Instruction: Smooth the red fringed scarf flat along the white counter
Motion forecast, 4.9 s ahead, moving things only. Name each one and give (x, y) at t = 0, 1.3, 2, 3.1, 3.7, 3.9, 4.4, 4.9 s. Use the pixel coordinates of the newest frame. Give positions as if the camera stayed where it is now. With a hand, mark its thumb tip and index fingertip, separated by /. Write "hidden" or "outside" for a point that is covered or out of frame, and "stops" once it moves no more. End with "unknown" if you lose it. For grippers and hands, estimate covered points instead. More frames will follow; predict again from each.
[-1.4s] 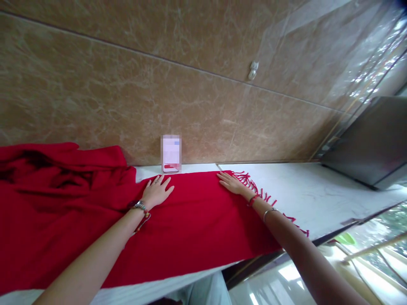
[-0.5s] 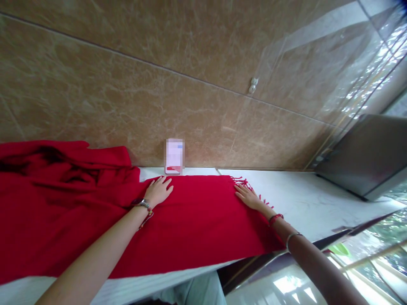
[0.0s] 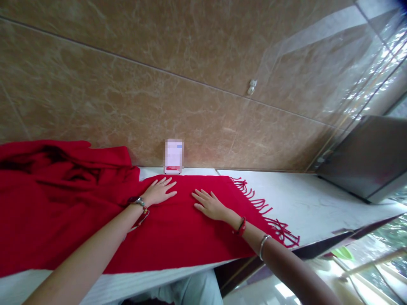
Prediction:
right hand: (193, 207)/(189, 194) (228, 177)/(227, 173) (232, 177)/(232, 174) (250, 188)/(245, 186) (255, 190)/(252, 184) (244, 201)/(239, 191) (258, 200)/(254, 190) (273, 199)/(269, 197)

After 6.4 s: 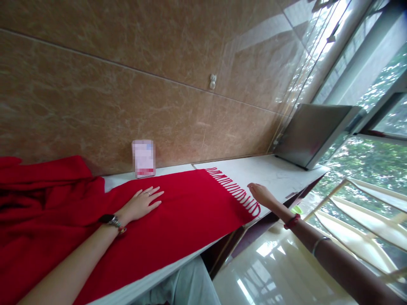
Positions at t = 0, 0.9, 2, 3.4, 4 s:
red fringed scarf: (134, 236) (129, 238) (130, 230) (125, 233) (128, 231)
left hand: (160, 202)/(164, 192) (161, 206)/(162, 192) (145, 196)/(144, 188) (91, 182)/(86, 183) (141, 187)/(140, 180)
right hand: (248, 188)/(245, 191) (179, 185)/(177, 177) (177, 188)/(174, 180) (180, 186)/(180, 177) (181, 184)/(182, 175)

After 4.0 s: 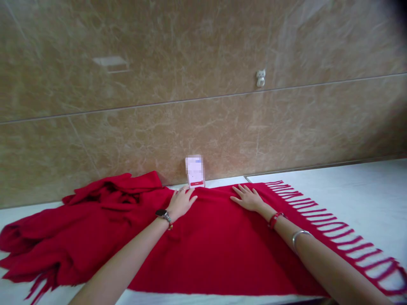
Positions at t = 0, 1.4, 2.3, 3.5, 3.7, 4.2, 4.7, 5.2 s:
red fringed scarf: (183, 236) (190, 240) (190, 235) (185, 235) (183, 233) (176, 243) (168, 243) (166, 227)
left hand: (192, 197)/(192, 190) (203, 204)/(196, 194) (183, 189)/(184, 185) (173, 191)/(170, 191) (171, 191)/(167, 191) (158, 223)/(158, 214) (166, 269)/(175, 251) (207, 239)/(208, 219)
right hand: (231, 198)/(233, 187) (235, 196)/(231, 187) (246, 182)/(239, 178) (258, 184)/(252, 182) (267, 183)/(262, 183) (323, 215)/(320, 219) unknown

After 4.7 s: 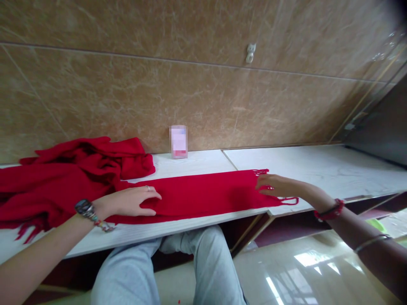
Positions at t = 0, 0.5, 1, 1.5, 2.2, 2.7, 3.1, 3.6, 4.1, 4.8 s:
red fringed scarf: (156, 193) (151, 185) (153, 176) (159, 171) (156, 175) stops
left hand: (155, 208)/(161, 199) (187, 191)/(188, 179) (182, 177)/(183, 168) (183, 185)/(193, 180) (185, 182)/(194, 178) (182, 179)/(188, 178) (183, 179)/(189, 179) (184, 179)/(189, 181) (185, 178)/(189, 180) (188, 190)/(198, 186)

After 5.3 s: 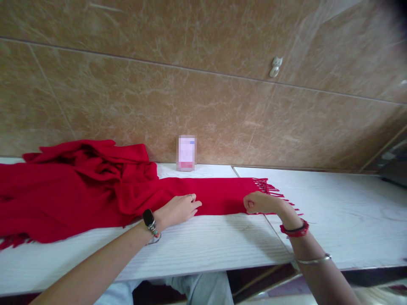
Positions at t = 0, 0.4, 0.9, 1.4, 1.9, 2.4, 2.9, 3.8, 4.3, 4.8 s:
left hand: (198, 211)/(201, 207) (193, 207)/(207, 206) (190, 204)/(199, 206) (188, 205)/(199, 208) (185, 204)/(198, 206) (193, 214)/(199, 213) (193, 205)/(197, 207) (189, 209)/(198, 211) stops
right hand: (250, 208)/(248, 212) (244, 205)/(235, 204) (257, 204)/(250, 204) (270, 197)/(266, 201) (274, 201)/(272, 205) (277, 211)/(264, 208) (243, 207)/(234, 205) (265, 203)/(264, 210) (275, 210)/(270, 214) (275, 205)/(274, 211)

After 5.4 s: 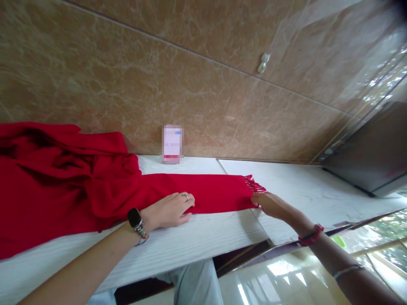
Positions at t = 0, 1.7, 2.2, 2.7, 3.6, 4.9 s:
red fringed scarf: (137, 190) (133, 189) (131, 192) (131, 191) (132, 196) (151, 195)
right hand: (262, 203)/(257, 208) (239, 189)/(234, 183) (193, 187)/(190, 178) (231, 178)/(229, 174) (185, 206)/(180, 189) (247, 206)/(233, 199)

